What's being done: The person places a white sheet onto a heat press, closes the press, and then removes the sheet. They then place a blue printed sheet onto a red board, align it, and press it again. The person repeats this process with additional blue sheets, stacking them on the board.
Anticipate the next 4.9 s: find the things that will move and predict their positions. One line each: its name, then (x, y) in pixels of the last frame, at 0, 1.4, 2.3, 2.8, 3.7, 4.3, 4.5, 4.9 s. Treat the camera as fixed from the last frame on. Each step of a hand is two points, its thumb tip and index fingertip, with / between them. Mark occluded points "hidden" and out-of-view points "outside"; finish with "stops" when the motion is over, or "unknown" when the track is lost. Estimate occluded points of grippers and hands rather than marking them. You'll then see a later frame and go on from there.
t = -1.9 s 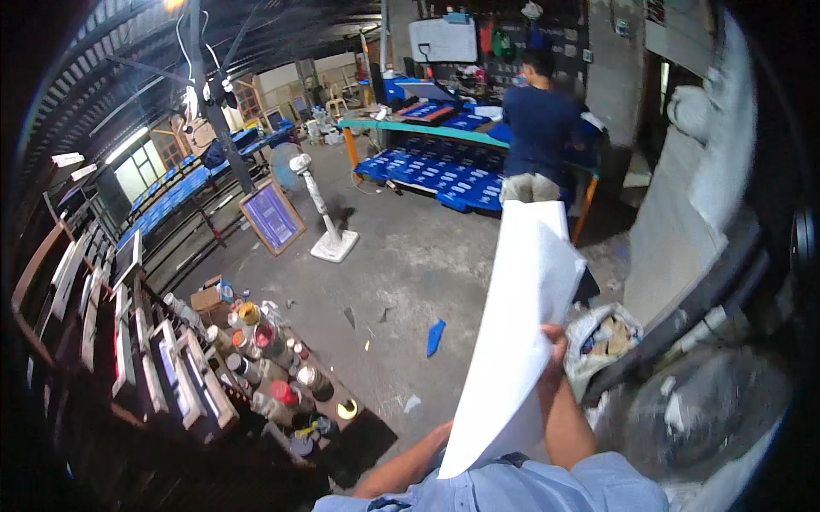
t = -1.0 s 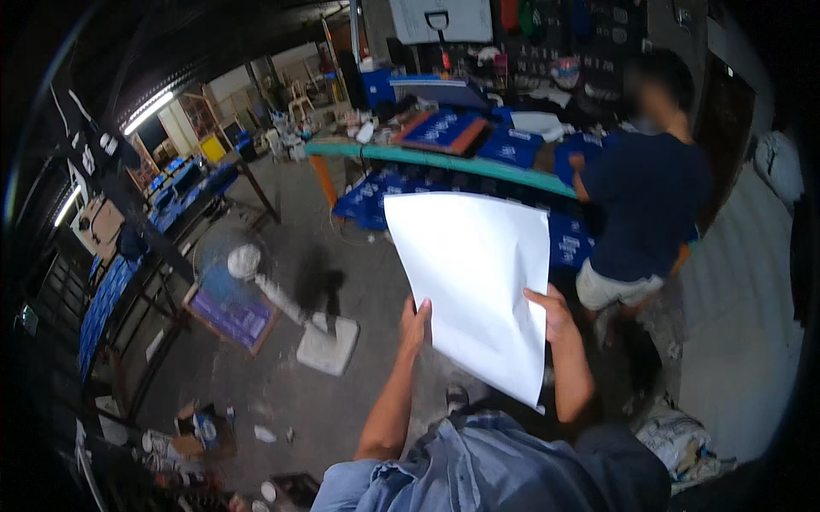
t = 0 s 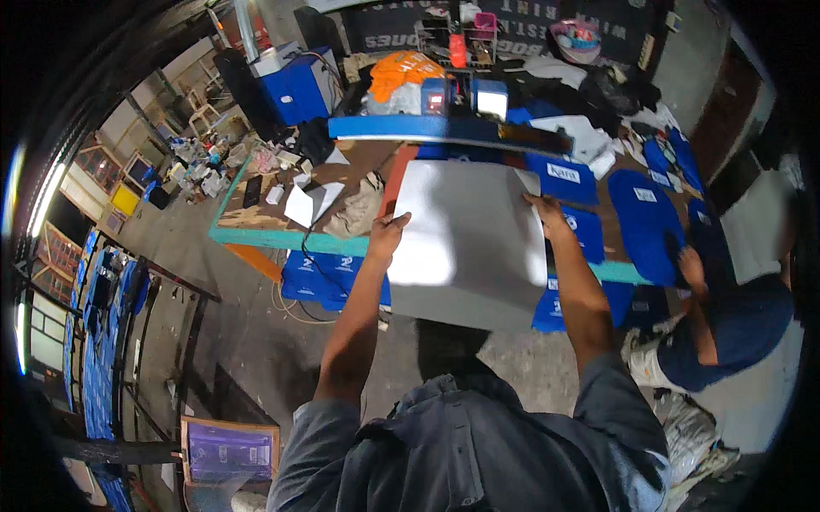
large white sheet: (466, 241) (447, 219) (385, 217) hidden hidden hidden hidden hidden
blue heat press lid with lever: (448, 131) (448, 131) (433, 189) (449, 204) (450, 200) (453, 216) (460, 212) (461, 206)
left hand: (409, 217)/(409, 217) (417, 253)/(415, 227) (312, 212)/(319, 209) (446, 288)/(497, 247) (473, 284)/(498, 258) (371, 279)/(372, 264) (402, 279)/(404, 256) (452, 274)/(453, 242)
right hand: (525, 194)/(524, 197) (668, 85)/(673, 83) (449, 176)/(476, 152) (426, 285)/(439, 276) (436, 286)/(447, 276) (429, 274)/(430, 249) (425, 267)/(426, 248) (417, 270)/(416, 254)

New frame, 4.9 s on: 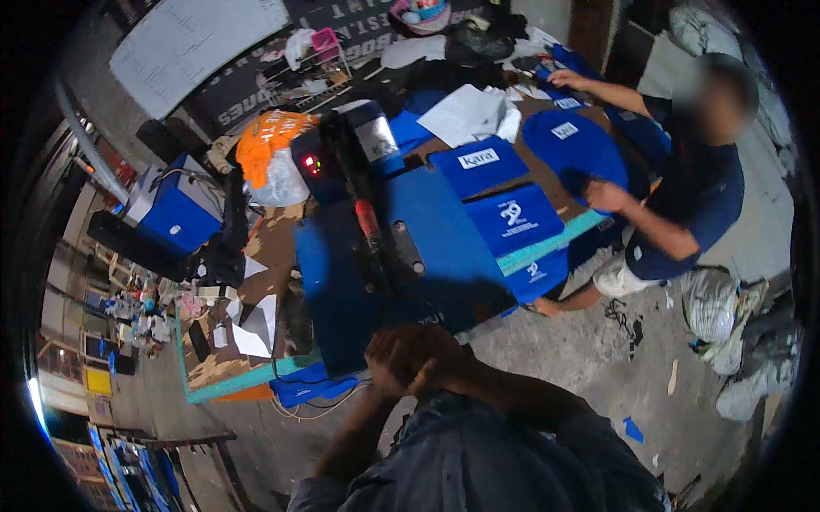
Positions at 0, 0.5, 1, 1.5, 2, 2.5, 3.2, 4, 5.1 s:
blue heat press lid with lever: (400, 266) (408, 270) (408, 264) (406, 263) (409, 266) (405, 269) (409, 261) (419, 266) (381, 264)
dark crumpled cloth: hidden hidden hidden (441, 61) (441, 61) (501, 218) hidden hidden hidden
left hand: (437, 360)/(419, 329) (456, 355)/(437, 330) (449, 360)/(431, 331) (438, 358)/(428, 330) (432, 339)/(422, 327) (442, 336)/(430, 322) (401, 336)/(379, 303) (437, 345)/(420, 308) (281, 229)/(272, 216)
right hand: (402, 379)/(391, 363) (420, 368)/(414, 358) (416, 370)/(413, 361) (414, 374)/(411, 364) (522, 219)/(549, 211) (517, 219)/(520, 224) (415, 366)/(427, 338) (453, 368)/(466, 350) (363, 316)/(380, 267)

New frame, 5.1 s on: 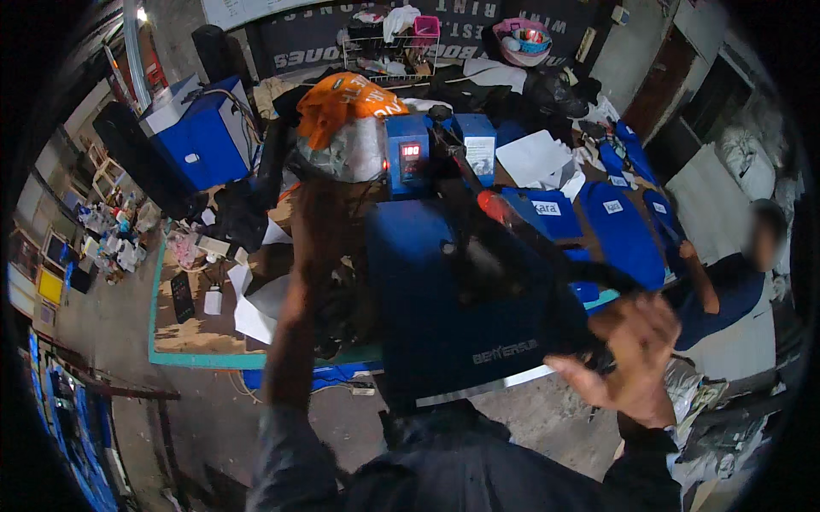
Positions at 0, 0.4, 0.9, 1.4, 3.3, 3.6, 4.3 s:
blue heat press lid with lever: (477, 292) (478, 256) (477, 248) (484, 249) hidden hidden (513, 250)
left hand: (351, 209)/(344, 190) (444, 111)/(441, 92) (438, 113)/(441, 105) (438, 121)/(444, 116) (431, 110)/(436, 99) (274, 102)/(283, 86) (451, 411)/(442, 396)
right hand: (551, 365)/(596, 326) (600, 130)/(642, 113) outside outside unknown

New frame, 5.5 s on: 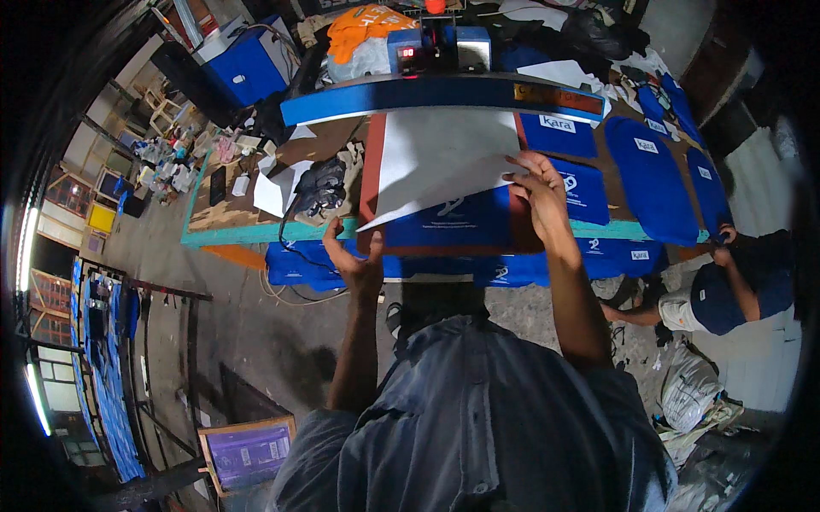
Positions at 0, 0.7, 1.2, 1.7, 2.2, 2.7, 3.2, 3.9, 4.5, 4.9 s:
large white sheet: (446, 156) (453, 185) (459, 183) (465, 173) (472, 167) (483, 171) (500, 165) (513, 157) (544, 167) (567, 173)
left hand: (374, 233)/(338, 217) (390, 262)/(388, 253) (401, 246)/(383, 228) (410, 250)/(398, 234) (411, 246)/(397, 229) (415, 200)/(403, 182) (409, 198)/(398, 183) (404, 154)/(399, 140) (400, 160)/(397, 144) (398, 163)/(393, 141)
right hand: (518, 174)/(518, 155) (501, 252)/(511, 225) (430, 226)/(436, 222) (482, 185)/(487, 190) (516, 166)/(514, 170) (530, 163)/(532, 170) (547, 147)/(546, 150) (557, 136)/(556, 139) (584, 136)/(582, 139) (609, 142)/(607, 144)

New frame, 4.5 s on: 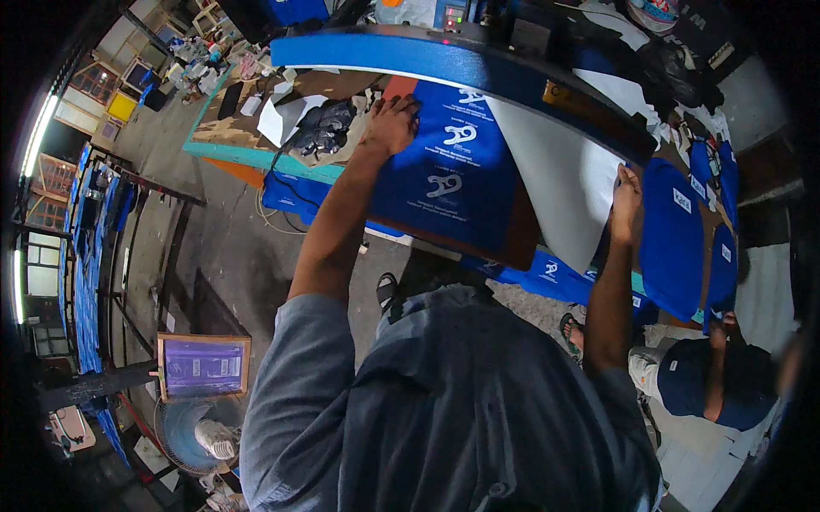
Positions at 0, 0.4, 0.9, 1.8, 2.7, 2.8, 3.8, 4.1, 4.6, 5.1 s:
large white sheet: (566, 179) (589, 194) (613, 209) (271, 51) (343, 24) stops
dark crumpled cloth: (323, 127) (323, 127) (323, 127) (323, 127) (342, 121) (347, 117) (355, 63) (324, 93) (353, 93) (349, 90)
creased white paper scrap: (286, 119) (286, 119) (286, 119) hidden (286, 130) (287, 131) (285, 104) (285, 104) (251, 101) (252, 108)
left hand: (414, 121)/(417, 104) (412, 124)/(413, 100) (555, 279)/(546, 231) (242, 93)/(240, 87) (281, 148)/(286, 119) (282, 149)/(288, 122) (311, 151)/(317, 130) (339, 173)/(353, 153) (283, 113)/(283, 93) (284, 132)/(286, 112)
right hand: (620, 165)/(617, 168) (645, 183)/(642, 184) (626, 274)/(620, 264) (292, 123)/(315, 118) (339, 156)/(373, 130) (344, 152)/(376, 127) (354, 87)/(379, 83) (332, 111)/(357, 101) (362, 124)/(381, 106) (313, 145)/(336, 136)

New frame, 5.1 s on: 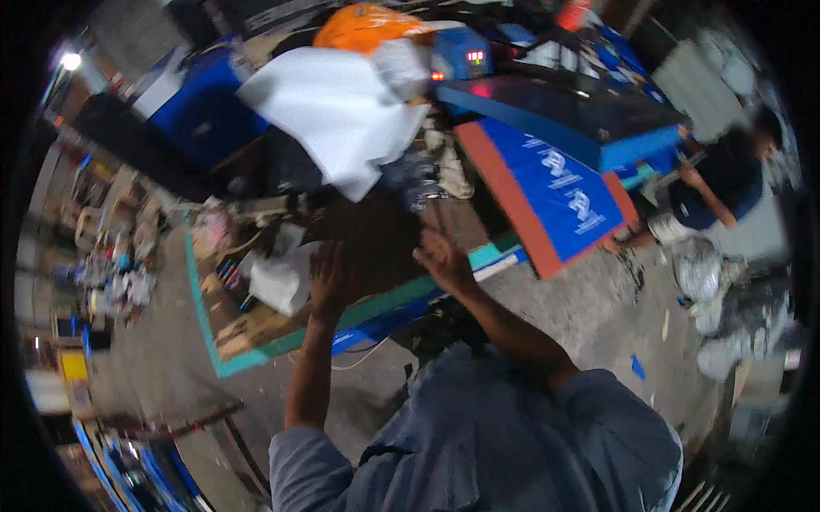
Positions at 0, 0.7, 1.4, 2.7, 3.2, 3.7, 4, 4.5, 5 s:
blue fabric piece with white logo: (580, 210) (580, 210) (580, 210) (577, 209) (576, 210) (591, 212) (613, 237) (598, 231) (516, 262)
left hand: (355, 270)/(345, 247) (546, 288)/(541, 278) (571, 285)/(570, 271) (541, 221)/(525, 200) (535, 216)/(535, 208) (571, 227)/(575, 212) (596, 276)/(611, 270) (556, 220)/(550, 216) (459, 216)/(450, 223)
right hand: (420, 257)/(429, 234) (606, 218)/(619, 205) (608, 222)/(617, 205) (608, 220)/(616, 204) (607, 218)/(613, 208) (611, 209)/(618, 194) (620, 213)/(624, 185) (626, 204)/(626, 213) (579, 239)/(574, 253)

